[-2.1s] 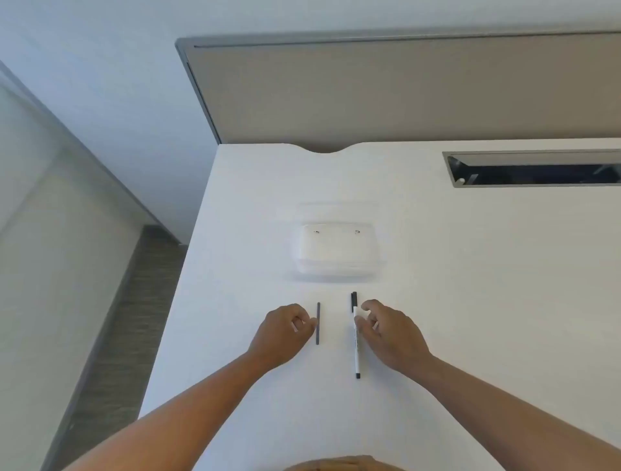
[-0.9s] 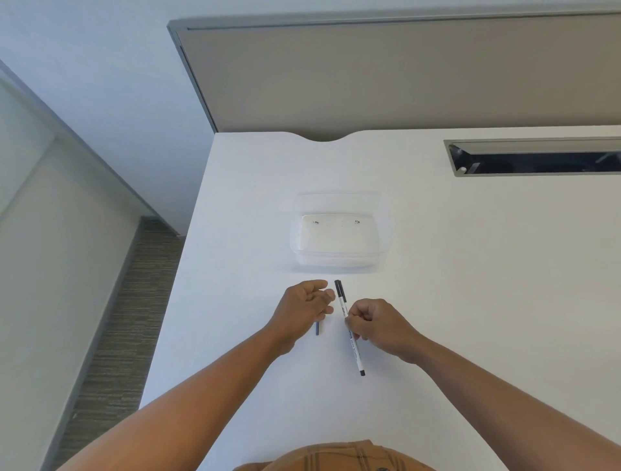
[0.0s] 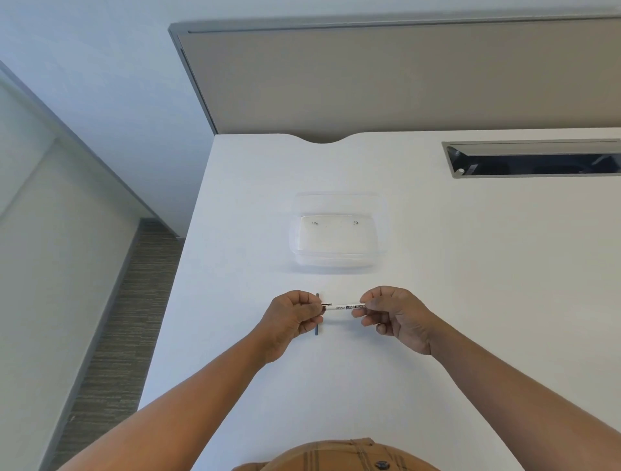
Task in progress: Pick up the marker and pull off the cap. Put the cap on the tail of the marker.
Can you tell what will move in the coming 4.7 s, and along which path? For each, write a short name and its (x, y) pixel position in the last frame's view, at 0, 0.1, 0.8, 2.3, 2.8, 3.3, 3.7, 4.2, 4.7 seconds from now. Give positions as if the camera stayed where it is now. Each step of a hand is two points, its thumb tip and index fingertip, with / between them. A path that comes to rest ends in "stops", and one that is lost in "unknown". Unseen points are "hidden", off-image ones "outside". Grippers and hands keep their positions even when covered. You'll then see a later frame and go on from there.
white marker with black cap: (349, 307) (349, 305) (362, 311) (374, 320) (375, 324) (355, 319) (345, 320) (308, 294) (305, 298)
short black marker end plug: (392, 299) (396, 290) (361, 266) hidden hidden (331, 289) (337, 277) (351, 292) (349, 296)
left hand: (320, 310)/(319, 307) (323, 314)/(321, 311) (342, 325)/(337, 323) (332, 321)/(316, 329) (334, 321)/(315, 332) (338, 295)/(336, 302) (339, 284)/(342, 289) (342, 293)/(352, 295) (337, 297)/(339, 303)
right hand: (366, 305)/(364, 302) (367, 299)/(364, 298) (354, 287)/(347, 291) (339, 320)/(355, 334) (347, 326)/(352, 338) (339, 301)/(331, 288) (350, 286)/(345, 285) (352, 280)/(354, 311) (347, 299)/(354, 311)

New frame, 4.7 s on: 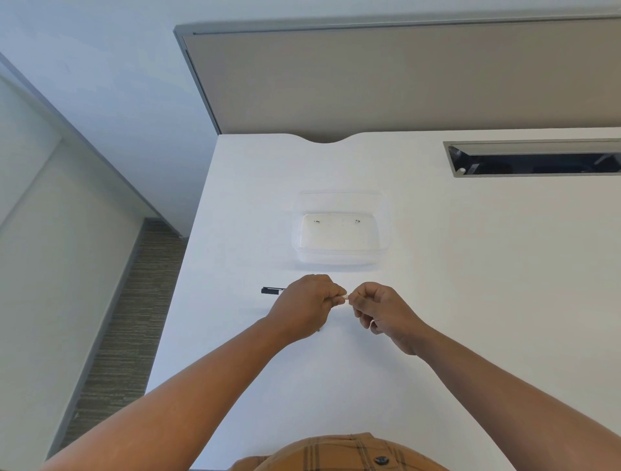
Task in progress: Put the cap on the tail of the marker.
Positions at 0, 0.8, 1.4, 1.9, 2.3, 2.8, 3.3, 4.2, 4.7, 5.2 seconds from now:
left hand: (339, 293)/(340, 299) (337, 294)/(337, 302) (336, 298)/(339, 305) (337, 300)/(339, 306) (336, 301)/(340, 305) (337, 303)/(344, 306) (338, 304)/(345, 309) (339, 301)/(328, 315) stops
right hand: (348, 296)/(355, 307) (346, 289)/(349, 309) (344, 294)/(347, 308) (346, 298)/(349, 313) (345, 305)/(348, 314) (346, 306)/(347, 313) (345, 305)/(348, 315) (350, 302)/(350, 316) (346, 303)/(346, 308) (346, 305)/(342, 308)

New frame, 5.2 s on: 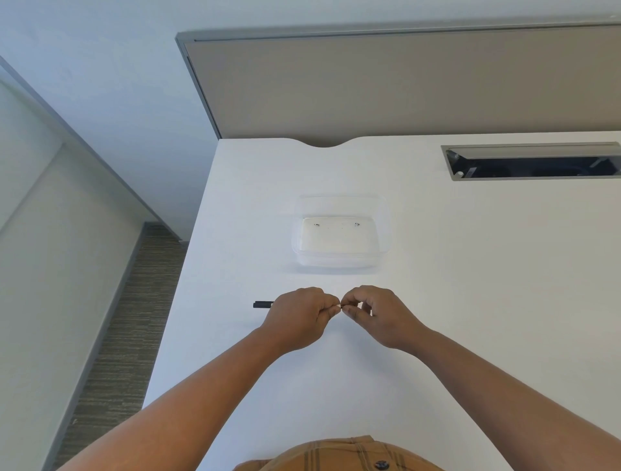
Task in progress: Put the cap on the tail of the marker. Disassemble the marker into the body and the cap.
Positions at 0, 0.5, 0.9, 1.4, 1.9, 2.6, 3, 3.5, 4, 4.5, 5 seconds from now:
white marker with black cap: (298, 305) (292, 308) (287, 310) (284, 310) (285, 312) (287, 313) (287, 312) (290, 314) (331, 314) (343, 283) (330, 292)
short black marker end plug: (349, 305) (361, 301) (363, 307) (362, 308) (359, 309) (359, 309) (359, 311) (359, 311) hidden hidden hidden
left hand: (334, 304)/(324, 316) (327, 304)/(326, 314) (322, 301)/(318, 313) (317, 299)/(312, 311) (318, 301)/(313, 314) (319, 302)/(314, 314) (320, 302)/(315, 314) (310, 305)/(320, 310) (317, 292)/(314, 281) (313, 287)/(326, 302) (319, 286)/(342, 285)
right hand: (346, 307)/(342, 310) (366, 309)/(367, 312) (364, 310)/(374, 320) (364, 311)/(374, 321) (360, 311)/(372, 320) (360, 313)/(373, 320) (360, 310)/(375, 319) (372, 295)/(380, 311) (327, 329)/(329, 293) (336, 268)/(339, 288) (327, 274)/(330, 298)

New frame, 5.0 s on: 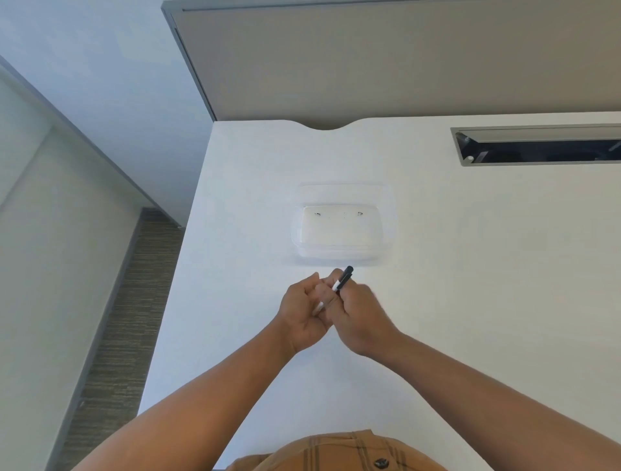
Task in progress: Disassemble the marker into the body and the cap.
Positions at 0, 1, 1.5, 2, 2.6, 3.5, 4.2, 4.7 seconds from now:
white marker with black cap: (331, 292) (351, 286) (344, 284) (346, 292) (349, 291) (306, 274) (300, 288) (295, 298)
thin black ink refill: hidden hidden hidden hidden (330, 307) (335, 309) (342, 307) (347, 305)
left hand: (320, 282)/(344, 281) (313, 289)/(324, 287) (304, 312)/(307, 288) (304, 311)/(307, 290) (313, 313)/(316, 293) (330, 305)/(326, 296) (317, 312)/(320, 295) (309, 303)/(320, 299)
right hand: (328, 274)/(332, 298) (342, 276)/(342, 296) (332, 282)/(342, 293) (336, 287)/(347, 301) (339, 286)/(346, 299) (332, 312)/(335, 311) (339, 302)/(346, 313) (338, 306)/(337, 298)

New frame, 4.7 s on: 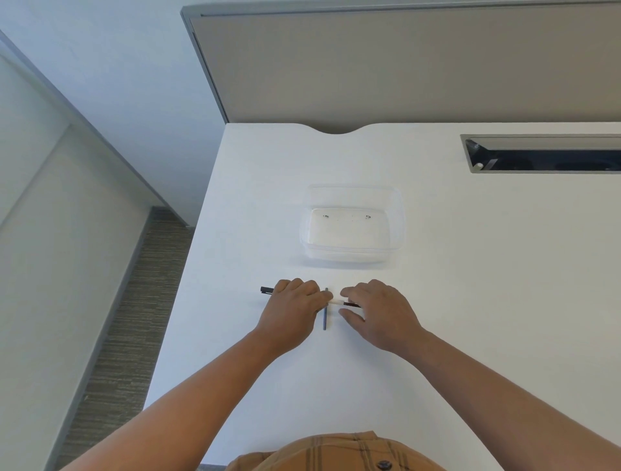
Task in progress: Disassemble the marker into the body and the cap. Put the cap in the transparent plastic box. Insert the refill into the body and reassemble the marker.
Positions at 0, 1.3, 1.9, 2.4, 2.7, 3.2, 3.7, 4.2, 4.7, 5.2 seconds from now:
white marker with black cap: (302, 296) (295, 300) (295, 298) (295, 298) (295, 299) (299, 314) (299, 317) (299, 314) (302, 308) (302, 308)
thin dark refill stick: (326, 309) (326, 309) (326, 309) (326, 309) (326, 309) (326, 309) (329, 305) (347, 272) (351, 267) (343, 270)
thin black ink refill: (353, 305) (350, 228) (342, 247) hidden hidden hidden hidden hidden hidden hidden
left hand: (315, 302)/(327, 297) (310, 287)/(312, 297) (307, 286)/(315, 291) (306, 288)/(316, 291) (303, 291)/(315, 291) (309, 297)/(312, 297) (305, 301)/(311, 299) (309, 303)/(318, 299) (319, 297)/(328, 294) (315, 298)/(326, 295)
right hand: (345, 305)/(343, 297) (361, 228)/(354, 235) (352, 246)/(345, 246) (344, 223)/(340, 226) (344, 273)/(341, 276) (337, 312)/(335, 313) (331, 312)/(340, 317) (345, 277)/(348, 278) (346, 271)/(352, 273) (349, 271)/(345, 263)

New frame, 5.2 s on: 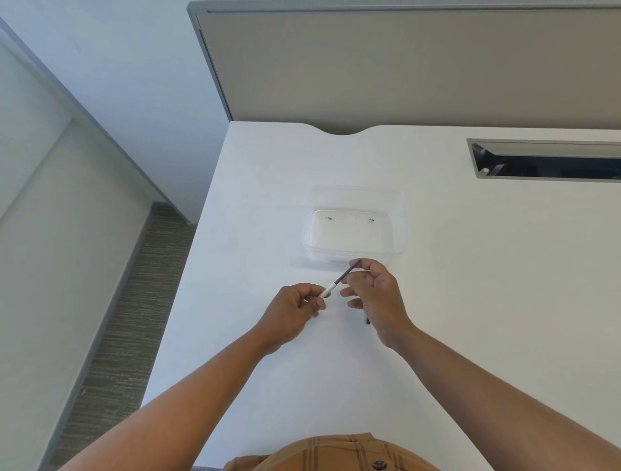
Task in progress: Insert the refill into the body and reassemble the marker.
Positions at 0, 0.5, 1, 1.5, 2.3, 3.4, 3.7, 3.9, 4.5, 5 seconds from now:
short black marker end plug: (369, 318) (369, 315) (369, 312) (370, 309) (350, 282) (356, 291) (357, 294) stops
left hand: (316, 301)/(327, 299) (315, 302)/(327, 298) (317, 300)/(327, 298) (320, 301)/(331, 299) (320, 297)/(329, 299) (327, 298)/(332, 305) (330, 297)/(338, 303) (329, 298)/(336, 305) (332, 296)/(338, 302) (339, 296)/(342, 300)
right hand: (351, 276)/(348, 268) (350, 289)/(341, 271) (358, 294)/(358, 285) (367, 318)/(378, 321) (360, 287)/(353, 286) (353, 296)/(347, 295) (352, 292)/(354, 307) (351, 298)/(350, 300) (353, 296)/(355, 307) (351, 301)/(353, 307)

